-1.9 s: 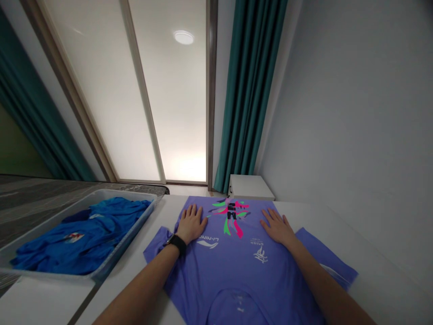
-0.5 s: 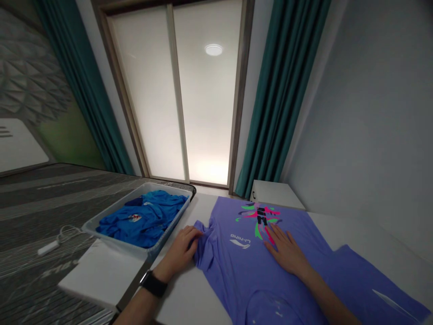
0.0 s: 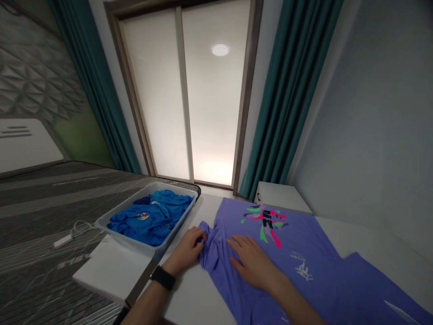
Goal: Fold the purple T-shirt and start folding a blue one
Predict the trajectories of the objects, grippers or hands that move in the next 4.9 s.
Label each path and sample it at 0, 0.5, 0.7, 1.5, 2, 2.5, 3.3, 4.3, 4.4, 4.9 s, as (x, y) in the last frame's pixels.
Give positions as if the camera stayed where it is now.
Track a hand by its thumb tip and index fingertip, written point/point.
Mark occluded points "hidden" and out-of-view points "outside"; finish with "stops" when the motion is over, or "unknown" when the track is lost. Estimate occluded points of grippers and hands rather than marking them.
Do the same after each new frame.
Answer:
left hand: (198, 247)/(205, 245) (199, 241)/(202, 241) (197, 239)/(201, 240) (192, 234)/(196, 229) (196, 257)/(200, 237) (200, 265)/(197, 243) (200, 265)/(196, 244) (197, 264)/(199, 244) (199, 262)/(202, 243) (207, 223)/(215, 218)
right hand: (233, 257)/(227, 241) (222, 266)/(215, 246) (222, 263)/(215, 245) (225, 261)/(219, 242) (225, 269)/(216, 249) (221, 254)/(215, 243) (201, 233)/(204, 230) (227, 217)/(217, 214) (225, 220)/(214, 218) (221, 221)/(213, 219)

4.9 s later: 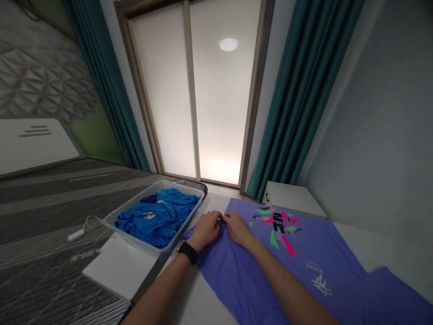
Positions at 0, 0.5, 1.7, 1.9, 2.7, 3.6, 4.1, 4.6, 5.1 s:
left hand: (214, 225)/(222, 220) (217, 227)/(222, 224) (219, 226)/(223, 224) (218, 224)/(221, 225) (219, 226)/(222, 220) (223, 224)/(223, 227) (218, 224)/(220, 221) (215, 222)/(218, 221) (219, 232)/(218, 218)
right hand: (228, 223)/(220, 221) (228, 225)/(223, 224) (231, 228)/(227, 230) (232, 225)/(229, 226) (229, 226)/(227, 224) (233, 218)/(225, 216) (227, 223)/(226, 218) (224, 226)/(221, 226) (228, 229)/(218, 221)

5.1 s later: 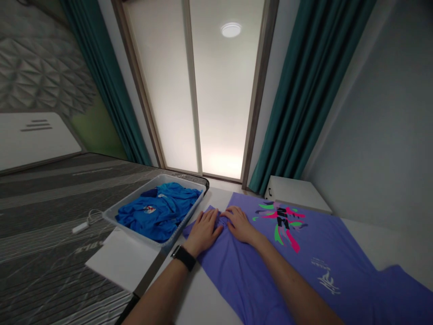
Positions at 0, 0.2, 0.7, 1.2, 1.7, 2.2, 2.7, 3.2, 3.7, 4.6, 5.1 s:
left hand: (221, 227)/(220, 212) (220, 228)/(217, 211) (217, 228)/(217, 213) (217, 228)/(218, 214) (217, 230)/(221, 221) (217, 231)/(220, 218) (219, 228)/(225, 219) (228, 214)/(228, 210) (219, 218)/(222, 218) (212, 213)/(214, 208) (215, 237)/(213, 219)
right hand: (230, 223)/(220, 215) (230, 222)/(218, 217) (230, 219)/(218, 217) (225, 220)/(223, 219) (230, 221)/(221, 222) (225, 220)/(220, 217) (229, 210)/(227, 210) (234, 214)/(227, 212) (231, 212)/(229, 207) (223, 218)/(224, 206) (222, 219)/(225, 206)

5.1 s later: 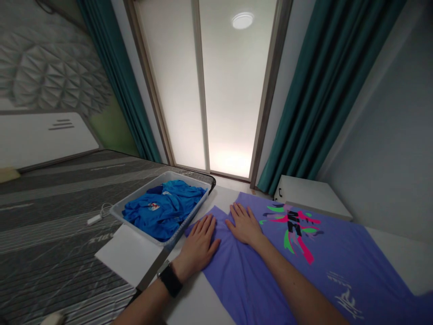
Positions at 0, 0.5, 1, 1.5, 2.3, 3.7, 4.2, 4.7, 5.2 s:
purple T-shirt: (302, 270) (300, 269) (299, 271) stops
left hand: (219, 239)/(217, 219) (206, 258)/(209, 234) (210, 264)/(208, 234) (206, 273)/(202, 241) (202, 269)/(200, 240) (181, 256)/(182, 266) (191, 259)/(193, 234) (194, 253)/(199, 234) (199, 235)/(205, 221)
right hand: (227, 220)/(230, 206) (225, 221)/(231, 207) (212, 223)/(210, 210) (209, 221)/(211, 208) (220, 205)/(216, 199) (192, 232)/(187, 232) (197, 230)/(193, 230) (202, 231)/(194, 232) (211, 226)/(208, 233)

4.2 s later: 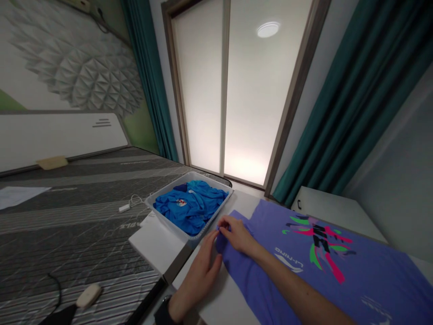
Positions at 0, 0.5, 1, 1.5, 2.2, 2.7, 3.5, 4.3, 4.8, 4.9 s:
purple T-shirt: (327, 285) (330, 287) (332, 287) (338, 285) (333, 286) (333, 285) (333, 286) (334, 285) (331, 281) (331, 280)
left hand: (219, 255)/(220, 232) (221, 251)/(226, 234) (228, 234)/(232, 222) (241, 213)/(245, 204) (251, 213)/(252, 221) (256, 218)/(257, 215) (264, 216)/(265, 213) (252, 215)/(258, 218) (253, 224)/(258, 219) (253, 224)/(258, 221)
right hand: (222, 230)/(219, 229) (227, 232)/(220, 231) (237, 228)/(234, 234) (274, 234)/(266, 224) (289, 249)/(279, 233) (294, 248)/(280, 233) (305, 244)/(294, 231) (300, 235)/(295, 229) (271, 220)/(267, 218) (272, 219)/(268, 218)

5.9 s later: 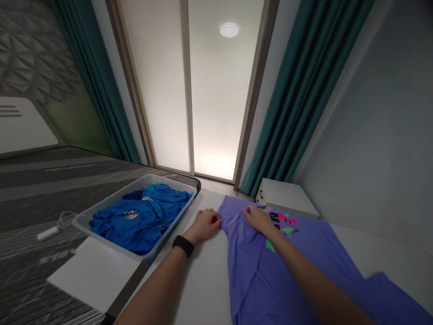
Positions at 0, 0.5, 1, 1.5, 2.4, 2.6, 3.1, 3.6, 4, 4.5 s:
purple T-shirt: (283, 264) (283, 264) (282, 265) (287, 270) (292, 278) (291, 279) (292, 279) (290, 277) (290, 278) (292, 281)
left hand: (219, 220)/(220, 225) (220, 219)/(218, 224) (222, 217)/(220, 220) (240, 244)/(237, 245) (215, 316)/(218, 319) (211, 318)/(214, 321) (213, 313)/(215, 309) (204, 307)/(210, 310) (198, 307)/(206, 309) outside
right hand: (244, 210)/(246, 214) (255, 218)/(252, 215) (265, 233)/(260, 225) (263, 278)/(252, 268) outside/(246, 313) outside outside outside outside outside

